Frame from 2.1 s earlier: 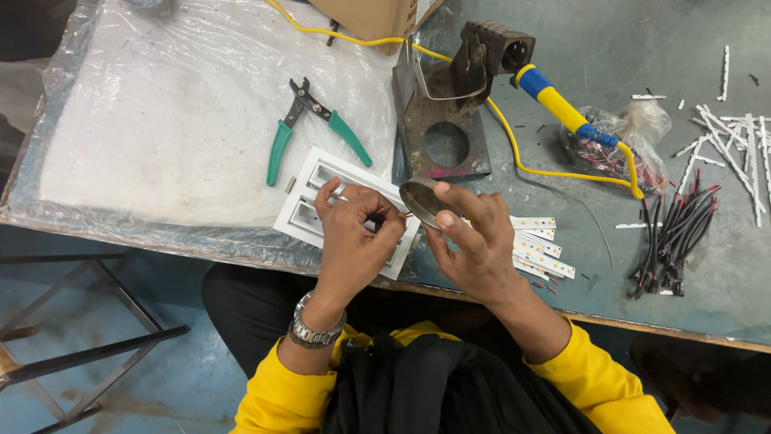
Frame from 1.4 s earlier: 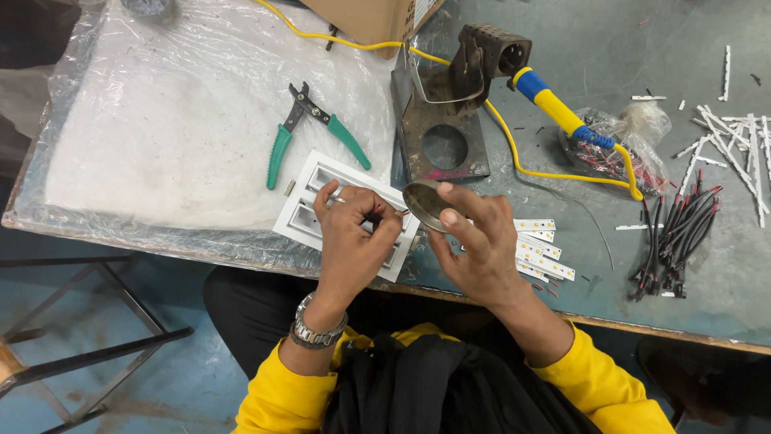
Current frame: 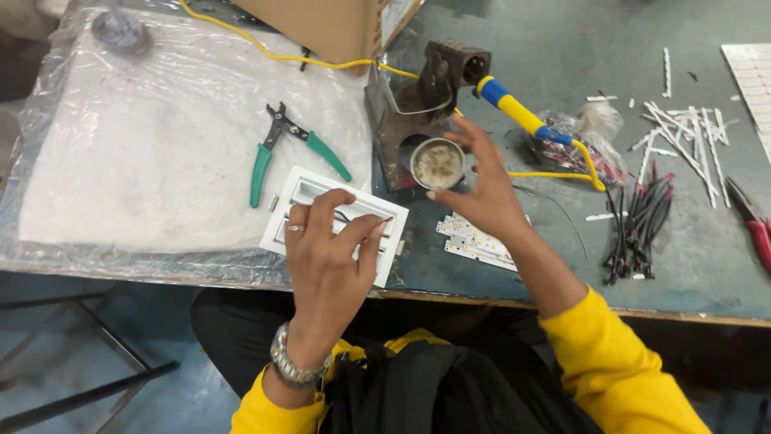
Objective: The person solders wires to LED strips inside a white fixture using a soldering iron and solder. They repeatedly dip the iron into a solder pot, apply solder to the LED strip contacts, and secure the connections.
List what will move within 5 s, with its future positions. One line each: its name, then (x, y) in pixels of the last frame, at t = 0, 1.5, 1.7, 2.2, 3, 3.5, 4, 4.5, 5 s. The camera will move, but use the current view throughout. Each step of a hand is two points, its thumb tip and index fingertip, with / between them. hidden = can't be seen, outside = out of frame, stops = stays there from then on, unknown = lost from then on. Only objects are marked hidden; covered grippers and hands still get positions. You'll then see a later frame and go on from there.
round metal flux tin: (437, 164) (384, 147) stops
white light fixture with wires: (334, 225) (295, 233) (304, 229) (299, 229) (279, 237) (240, 220) (255, 224) stops
white LED strip: hidden hidden hidden (461, 227) (335, 239) (310, 238) (320, 246) stops
left hand: (378, 232)/(375, 224) (316, 222)/(331, 210) (338, 222)/(342, 216) (343, 232)/(343, 224) (265, 221)/(266, 219) (271, 260)/(264, 255) (288, 272)/(285, 266) (296, 269)/(291, 264) (296, 270)/(290, 266)
right hand: (436, 195)/(462, 114) (485, 242)/(518, 188) (493, 238)/(499, 213) (479, 232)/(468, 210) (345, 239)/(332, 226) (314, 247)/(300, 226) (328, 255)/(307, 221) (327, 253)/(309, 216) (325, 250)/(304, 214)

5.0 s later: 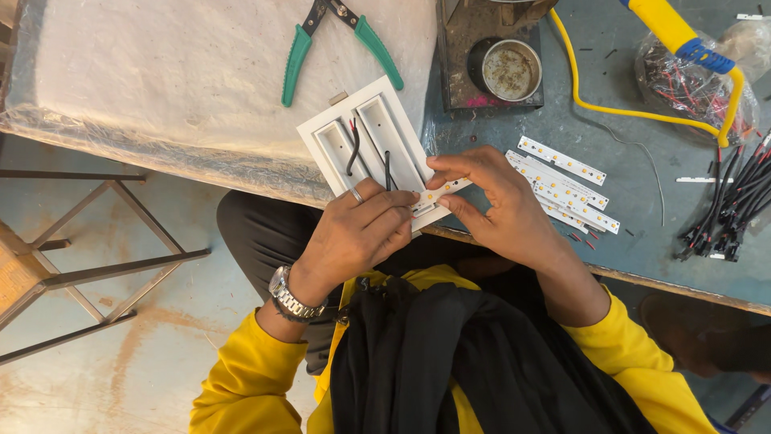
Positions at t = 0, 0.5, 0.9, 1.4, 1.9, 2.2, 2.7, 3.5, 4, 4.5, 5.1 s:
white light fixture with wires: (373, 157) (370, 157) (367, 160) (366, 168) (363, 173) (364, 158) (345, 168) (350, 161) (357, 164) stops
white LED strip: (442, 192) (440, 189) (436, 191) (437, 199) (433, 203) (431, 192) (409, 193) stops
yellow and blue soldering iron: (660, 19) (660, 19) (660, 19) (660, 19) outside outside outside outside outside stops
left hand: (408, 220)/(405, 216) (407, 219)/(404, 213) (406, 227)/(403, 217) (402, 236)/(397, 226) (399, 241)/(394, 233) (396, 232)/(394, 221) (376, 214)/(372, 217) (374, 226)/(372, 221) stops
right hand: (442, 202)/(431, 159) (482, 185)/(494, 138) (551, 149)/(582, 114) (616, 80)/(668, 33) outside/(701, 1) outside outside outside outside outside outside

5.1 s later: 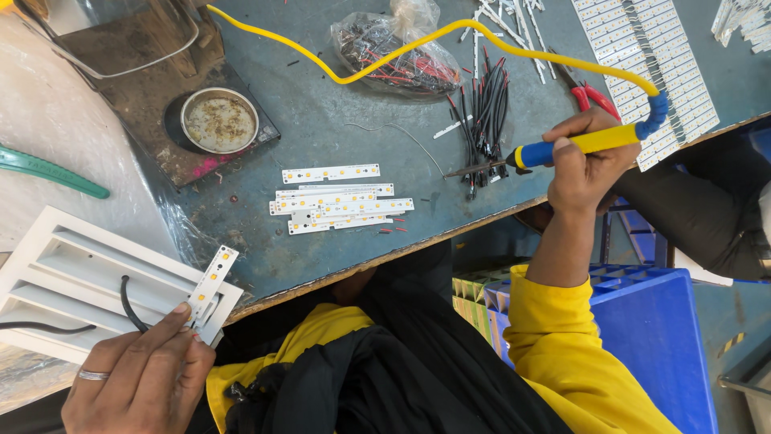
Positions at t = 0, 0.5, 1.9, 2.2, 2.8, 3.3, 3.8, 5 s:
white light fixture with wires: (111, 298) (111, 297) (113, 300) (115, 296) (116, 296) (129, 284) (135, 267) (142, 271)
white LED strip: (210, 281) (209, 280) (214, 283) (216, 280) (215, 280) (230, 269) (234, 252) (235, 247)
yellow and blue soldering iron: (578, 143) (579, 148) (584, 140) (587, 146) (585, 144) (590, 136) (480, 140) (385, 250)
left hand: (189, 337)/(182, 339) (186, 333)/(180, 337) (188, 333)/(186, 339) (190, 331)/(186, 338) (188, 331)/(186, 337) (216, 336)/(199, 328) (225, 307)/(210, 306) (229, 308)/(214, 299)
right hand: (564, 144)/(556, 139) (568, 153)/(559, 144) (575, 136)/(568, 138) (576, 149)/(568, 138) (574, 145)/(567, 136) (600, 129)/(589, 124) (516, 147)/(493, 144) (366, 253)/(358, 226)

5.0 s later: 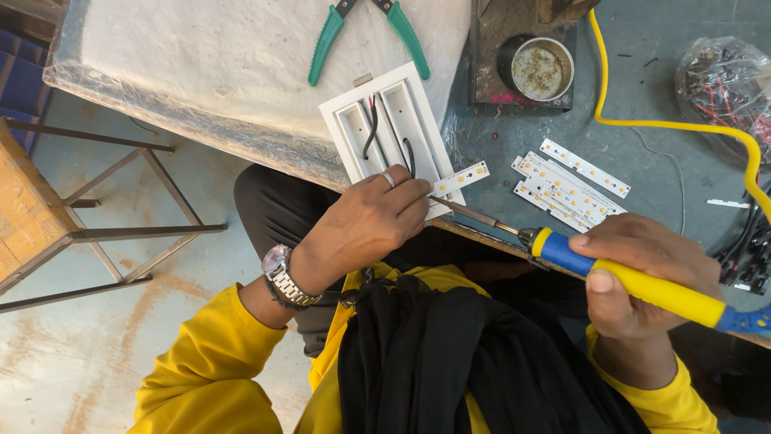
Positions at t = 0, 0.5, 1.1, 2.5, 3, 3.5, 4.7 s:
white light fixture with wires: (392, 151) (391, 151) (393, 152) (384, 160) (361, 162) (369, 154) (375, 150)
white LED strip: (459, 180) (460, 181) (461, 181) (456, 192) (423, 190) stops
yellow and blue soldering iron: (614, 275) (633, 276) (613, 269) (545, 241) (492, 223) (490, 212) (492, 198)
left hand: (419, 220)/(416, 205) (420, 220)/(417, 206) (420, 220)/(416, 209) (413, 218)/(409, 217) (385, 221)/(381, 216) (392, 220)/(385, 213) (387, 203)/(383, 201)
right hand: (592, 264)/(590, 236) (606, 268)/(603, 240) (595, 257)/(593, 232) (485, 234)/(514, 240) (449, 213)/(462, 223) (450, 206)/(463, 208) (457, 189)/(465, 187)

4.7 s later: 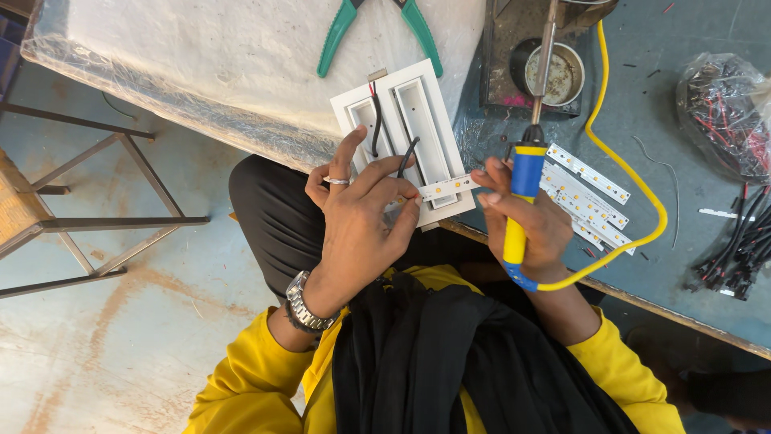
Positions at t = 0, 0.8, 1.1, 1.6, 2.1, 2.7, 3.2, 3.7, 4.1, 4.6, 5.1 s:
white light fixture with wires: (402, 149) (403, 150) (403, 149) (403, 149) (404, 149) (404, 150) (403, 152) (404, 153) (406, 157) (399, 162) (380, 176)
white LED strip: (448, 187) (454, 184) (454, 182) (455, 183) (456, 183) (456, 183) (454, 184) (456, 187) (466, 192) (456, 195) (411, 210)
yellow and blue soldering iron: (522, 203) (692, 308) (643, 299) (615, 284) (614, 284) (633, 292) (667, 278) (674, 271) (669, 243) (534, 226) (481, 200)
right hand: (484, 192)/(496, 190) (674, 306)/outside (657, 298)/(662, 271) (617, 287)/(607, 252) (609, 282)/(597, 249) (629, 286)/(618, 259) (679, 268)/(668, 246) (696, 269)/(709, 243) (657, 285)/(698, 244) (485, 218)/(505, 232) (420, 215)/(453, 209)

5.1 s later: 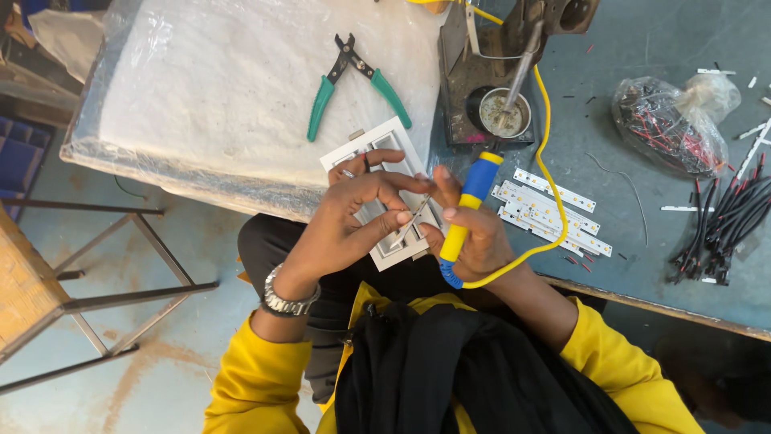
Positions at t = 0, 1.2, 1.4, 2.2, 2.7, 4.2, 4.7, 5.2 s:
white light fixture with wires: (383, 193) (405, 185) (406, 183) (403, 182) (405, 176) (411, 174) stops
white LED strip: (412, 219) (454, 224) (450, 226) (450, 219) (453, 223) (464, 222) stops
yellow and blue soldering iron: (470, 205) (510, 213) (505, 214) (507, 207) (504, 208) (513, 213) stops
left hand: (410, 221)/(402, 217) (434, 241)/(431, 232) (429, 240)/(426, 233) (424, 231)/(428, 223) (430, 232)/(427, 225) (442, 230)/(434, 226) stops
right hand: (421, 228)/(447, 213) (464, 229)/(494, 216) (459, 230)/(488, 219) (463, 225)/(491, 213) (465, 230)/(484, 217) (477, 234)/(496, 218) (477, 233)/(496, 218) (482, 235)/(502, 220)

